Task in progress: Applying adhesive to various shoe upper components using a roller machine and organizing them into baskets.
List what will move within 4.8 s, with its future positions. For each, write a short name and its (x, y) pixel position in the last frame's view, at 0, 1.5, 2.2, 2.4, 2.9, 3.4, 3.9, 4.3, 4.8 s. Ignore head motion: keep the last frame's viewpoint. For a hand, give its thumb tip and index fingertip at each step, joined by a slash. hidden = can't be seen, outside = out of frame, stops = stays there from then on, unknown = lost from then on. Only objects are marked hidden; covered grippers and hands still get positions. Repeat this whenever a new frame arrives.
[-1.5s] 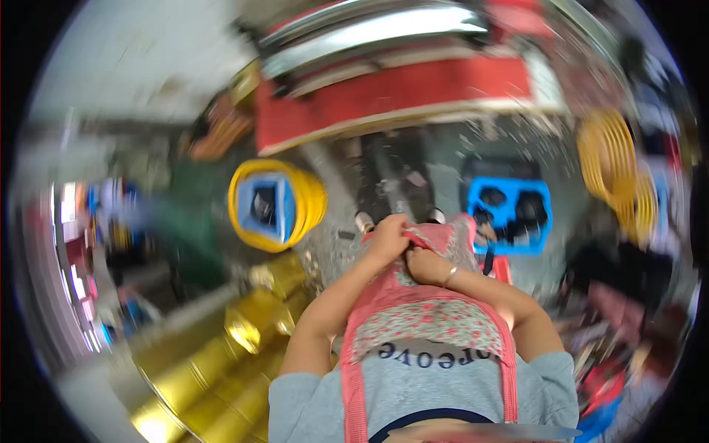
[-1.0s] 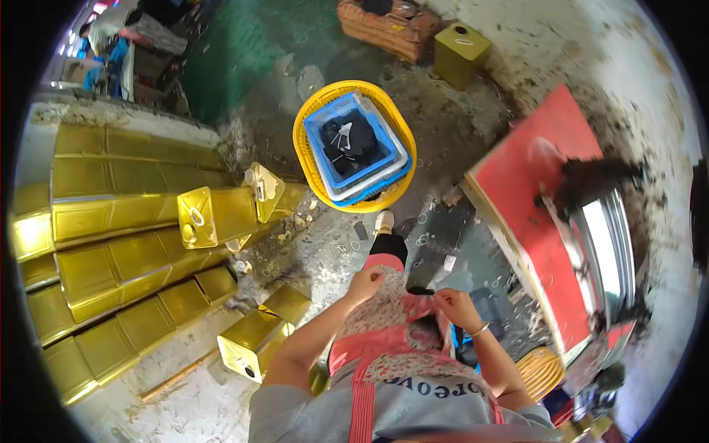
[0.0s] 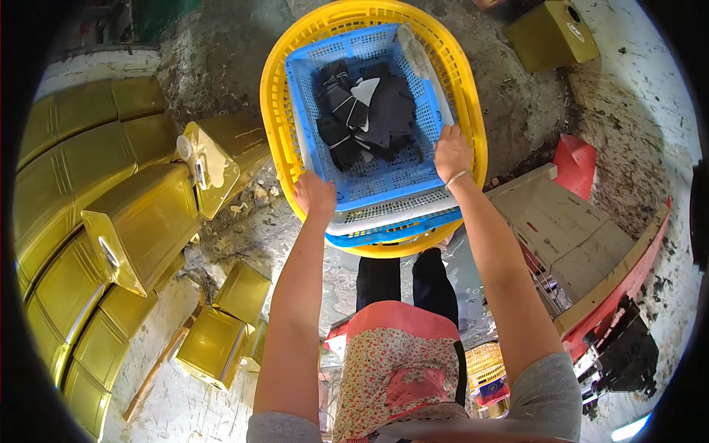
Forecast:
blue plastic basket: (366, 120) (594, 426) (594, 420) (618, 418) hidden (672, 323) (656, 284) (651, 261) (658, 273)
stack of black shoe uppers: (384, 111) (544, 381) (561, 419) (567, 433) hidden (629, 397) (608, 424) (608, 422) (615, 412)
left hand: (329, 184)/(311, 178) (551, 405)/(578, 375) outside/(558, 428) outside unknown
right hand: (441, 142)/(446, 133) outside/(546, 442) (561, 432)/(566, 429) (573, 437)/(581, 431) unknown

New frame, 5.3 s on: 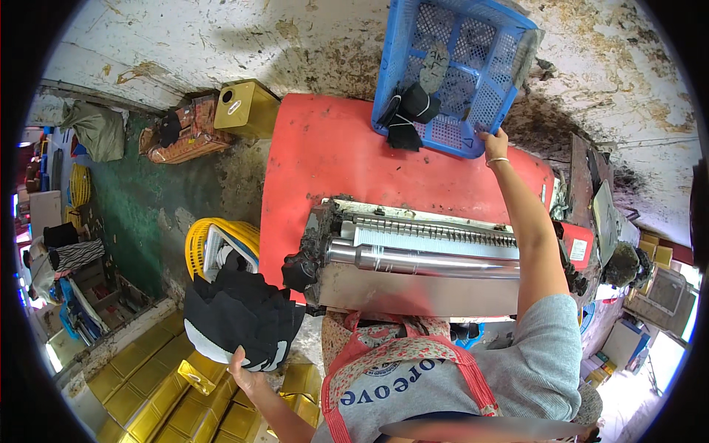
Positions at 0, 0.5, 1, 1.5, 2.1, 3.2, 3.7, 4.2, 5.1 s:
stack of black shoe uppers: (241, 319) (250, 315) (291, 358) (336, 353) (405, 315) (400, 349) (444, 330) (464, 326) (457, 315)
small banded black bundle: (419, 103) (419, 103) (419, 103) (419, 103) (419, 103) (419, 103) (419, 103) (419, 103) (405, 113)
black shoe upper piece: hidden hidden hidden hidden hidden hidden hidden (485, 246) (482, 127)
left hand: (238, 349)/(235, 333) (249, 345)/(242, 333) (287, 370)/(294, 361) (326, 348)/(335, 347) (365, 289)/(370, 288) (384, 350)/(381, 319) (428, 324)/(423, 300) (477, 229)/(474, 222) (401, 124)/(396, 102)
right hand: (480, 133)/(480, 124) (486, 131)/(502, 128) (327, 388)/(310, 382) (350, 366)/(345, 357) (419, 316)/(421, 288) (422, 360)/(425, 350) (470, 318)/(472, 308) (482, 304)/(486, 292) (475, 315)/(481, 303)

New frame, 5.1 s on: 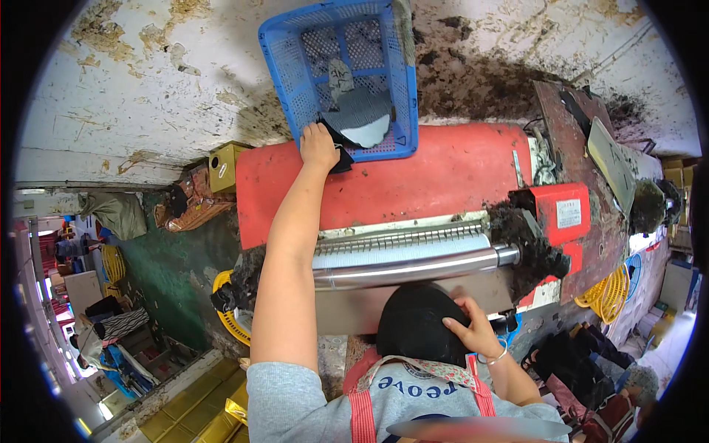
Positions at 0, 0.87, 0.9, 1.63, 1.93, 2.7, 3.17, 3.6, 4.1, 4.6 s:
stack of black shoe uppers: (423, 323) (432, 307) (432, 307) (417, 327) (426, 313) (432, 301) (471, 288) (433, 309) (426, 340) (436, 363)
thick banded bundle of dark pieces: hidden hidden hidden hidden hidden (127, 351) (173, 347) (227, 358) (317, 404) (339, 401)
small banded black bundle: (332, 135) hidden hidden (316, 184) stops
black shoe upper piece: hidden (435, 228) (435, 228) (411, 204) (402, 112) (353, 105) stops
left hand: (333, 146)/(321, 129) (357, 145)/(351, 136) (340, 163)/(334, 151) (406, 207)/(388, 197) (373, 129)/(372, 125) (167, 350)/(183, 345) (163, 359)/(167, 341) (224, 352)/(228, 344) (338, 391)/(345, 361) (336, 399)/(337, 367)
right hand: (444, 321)/(452, 306) (458, 304)/(461, 297) (457, 303)/(459, 296) (443, 323)/(449, 308) (455, 311)/(461, 293) (449, 292)/(459, 264) (491, 278)/(504, 254) (456, 298)/(459, 283) (454, 333)/(458, 317) (458, 362)/(467, 347)

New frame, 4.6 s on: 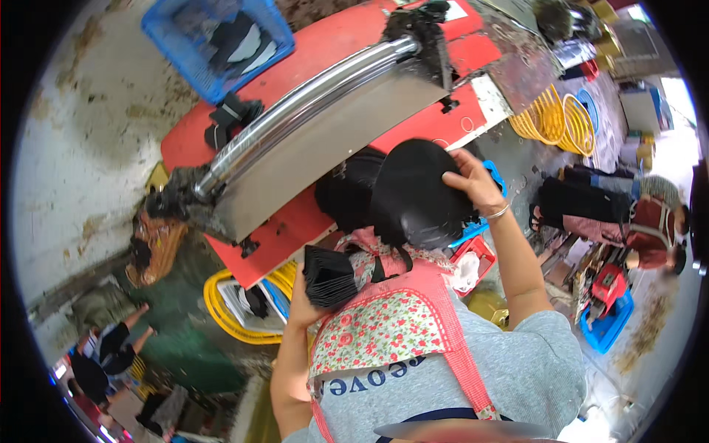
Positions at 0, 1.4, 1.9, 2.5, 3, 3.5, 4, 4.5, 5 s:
stack of black shoe uppers: (421, 194) (359, 195) stops
thick banded bundle of dark pieces: (330, 277) (301, 279) (291, 274) (318, 289) (324, 299) (362, 260) (338, 287) (336, 299) (322, 282)
white rubber band: (440, 145) (468, 127) (410, 159) (358, 224) (302, 295) hidden hidden hidden hidden
left hand: (345, 303)/(321, 260) (310, 289)/(292, 271) (306, 282)/(294, 256) (277, 276)/(291, 247) (289, 306)/(282, 319) (337, 252)/(333, 251) (315, 257)/(313, 254) (311, 257)/(310, 256) (298, 268)/(296, 269)
right hand: (441, 176)/(439, 157) (456, 138)/(461, 136) (421, 161)/(416, 158) (319, 286)/(291, 239) (327, 295)/(303, 247) (373, 278)/(348, 224) (367, 290)/(327, 283) (355, 305)/(324, 290) (328, 283)/(318, 278)

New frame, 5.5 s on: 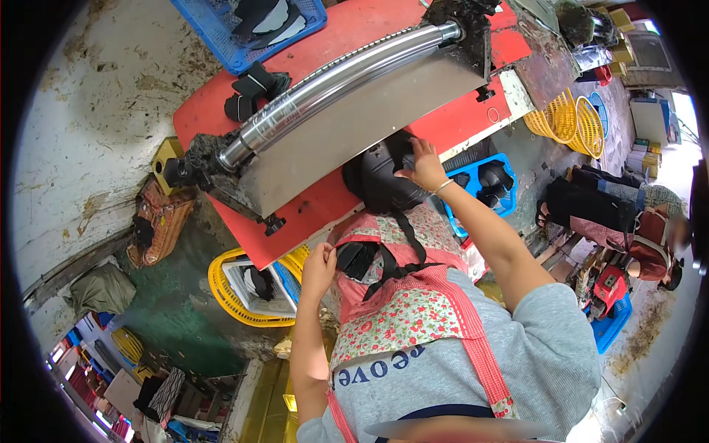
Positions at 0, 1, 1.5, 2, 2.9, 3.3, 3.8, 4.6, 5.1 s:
stack of black shoe uppers: (392, 175) (402, 186) (411, 154) (420, 144) (413, 135) (402, 132) (402, 140) (412, 143) (398, 141)
black shoe upper piece: hidden hidden hidden (341, 47) outside hidden hidden hidden hidden
black shoe upper piece: hidden hidden hidden hidden (355, 39) outside outside hidden hidden
black shoe upper piece: hidden hidden hidden hidden hidden hidden (341, 13) outside hidden
black shoe upper piece: hidden hidden hidden hidden hidden hidden hidden (340, 52) outside
left hand: (334, 249)/(330, 249) (361, 232)/(341, 175) (339, 67)/(325, 66) (321, 29)/(311, 27) (339, 43)/(330, 43) (288, 3)/outside (316, 0)/outside (319, 15)/(312, 10) (351, 60)/(331, 64)
right hand: (400, 171)/(412, 139) (417, 164)/(412, 140) (408, 111)/(415, 118) (425, 119)/(418, 112) (418, 109)/(427, 103) (415, 106)/(422, 107) (418, 123)/(419, 112) (421, 128)/(417, 112) (406, 99)/(415, 97)

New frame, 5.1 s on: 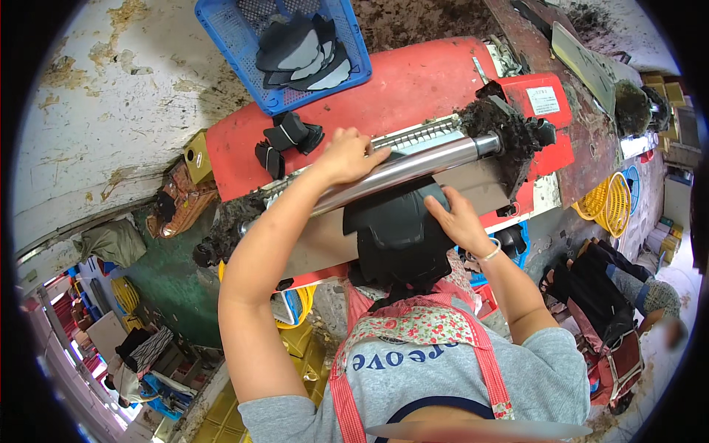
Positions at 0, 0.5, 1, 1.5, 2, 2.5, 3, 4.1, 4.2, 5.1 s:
black shoe upper piece: (388, 205) (317, 23) (304, 37) hidden hidden hidden hidden hidden hidden hidden
black shoe upper piece: hidden hidden (368, 143) (306, 46) hidden hidden hidden hidden hidden hidden
black shoe upper piece: hidden hidden hidden (390, 198) (319, 69) (316, 83) (317, 78) (315, 55) stops
left hand: (383, 151)/(364, 144) (305, 47)/(297, 34) (354, 124)/(346, 111) (376, 150)/(357, 145) (314, 95)/(304, 66) (302, 130)/(290, 120) (321, 109)/(319, 110) (364, 230)/(344, 242) (370, 278)/(361, 283) (386, 250)/(362, 233)
right hand: (426, 207)/(437, 201) (427, 226)/(432, 220) (423, 239)/(428, 221) (431, 212)/(442, 191) (424, 255)/(428, 250) (406, 270)/(411, 263) (341, 76)/(344, 71) (480, 250)/(495, 240) (492, 227)/(516, 213) (423, 229)/(438, 207)

